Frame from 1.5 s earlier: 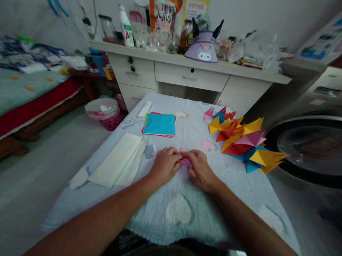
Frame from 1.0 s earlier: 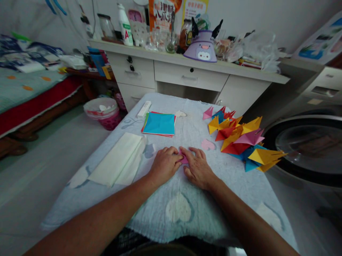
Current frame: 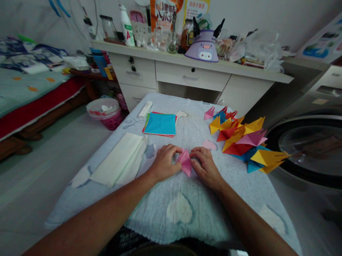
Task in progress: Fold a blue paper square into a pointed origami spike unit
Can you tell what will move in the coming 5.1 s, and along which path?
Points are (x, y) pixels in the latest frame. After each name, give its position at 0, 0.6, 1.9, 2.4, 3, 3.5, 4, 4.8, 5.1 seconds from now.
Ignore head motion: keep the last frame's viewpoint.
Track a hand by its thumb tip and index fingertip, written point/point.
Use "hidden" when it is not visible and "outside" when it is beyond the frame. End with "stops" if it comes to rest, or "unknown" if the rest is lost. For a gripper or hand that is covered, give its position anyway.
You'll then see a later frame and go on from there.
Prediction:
pink origami unit: (185, 162) (185, 165) (185, 166) (185, 166) (185, 169) stops
left hand: (179, 162)/(182, 154) (185, 162)/(184, 162) (188, 161)/(189, 163) (189, 162)/(189, 164) stops
right hand: (193, 161)/(189, 159) (188, 162)/(187, 162) (191, 162)/(189, 162) (192, 161)/(192, 165) (193, 162)/(195, 166) stops

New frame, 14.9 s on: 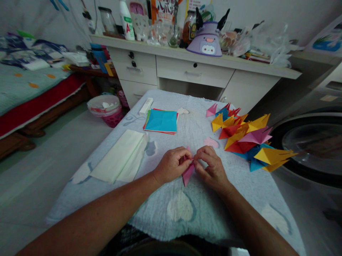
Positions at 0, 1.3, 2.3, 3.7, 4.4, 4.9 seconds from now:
pink origami unit: (188, 169) (190, 169) (190, 167) (190, 163) (190, 153) (196, 150)
left hand: (189, 161)/(190, 163) (192, 161)/(191, 164) (191, 162)/(191, 161) (187, 158)/(186, 139) (190, 157)/(187, 137) (189, 154)/(185, 135)
right hand: (195, 161)/(194, 162) (198, 159)/(197, 157) (198, 158)/(195, 155) (192, 162)/(183, 155) (197, 156)/(195, 156) (204, 151)/(201, 152)

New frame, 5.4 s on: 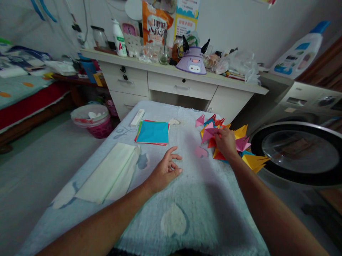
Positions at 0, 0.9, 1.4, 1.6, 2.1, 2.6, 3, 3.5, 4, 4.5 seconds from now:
blue paper square: (153, 132) (153, 132) (153, 132) (153, 132) (153, 132) (153, 133) (154, 133) (161, 132) (175, 131) (178, 153)
left hand: (183, 169)/(177, 149) (183, 172)/(180, 153) (174, 162)/(175, 162) (160, 153)/(161, 149) (155, 151)/(147, 141) (155, 150)/(146, 140) (154, 151)/(145, 141) (157, 152)/(146, 140) (156, 147)/(146, 139) (163, 153)/(161, 143)
right hand: (217, 134)/(214, 133) (216, 134)/(212, 135) (208, 132)/(208, 124) (177, 147)/(175, 142) (162, 145)/(163, 135) (162, 145)/(161, 139) (168, 142)/(163, 142) (176, 134)/(174, 132) (191, 125)/(195, 124) (196, 152)/(200, 143)

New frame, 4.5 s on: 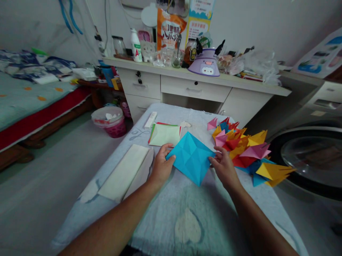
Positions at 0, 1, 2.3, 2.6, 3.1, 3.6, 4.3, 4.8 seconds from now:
blue paper square: (191, 157) (195, 158) (192, 173) (193, 173) (194, 171) (192, 170) (190, 172) (191, 174)
left hand: (176, 156)/(173, 146) (189, 171)/(185, 154) (183, 177)/(185, 179) (181, 185)/(179, 181) (179, 170)/(182, 162) (177, 168)/(180, 158) (177, 167)/(176, 163) (175, 169)/(180, 163)
right hand: (209, 157)/(213, 148) (206, 169)/(198, 158) (206, 181)/(202, 183) (205, 182)/(204, 185) (204, 172)/(203, 167) (204, 170)/(209, 175) (205, 173)/(203, 171) (206, 176)/(203, 173)

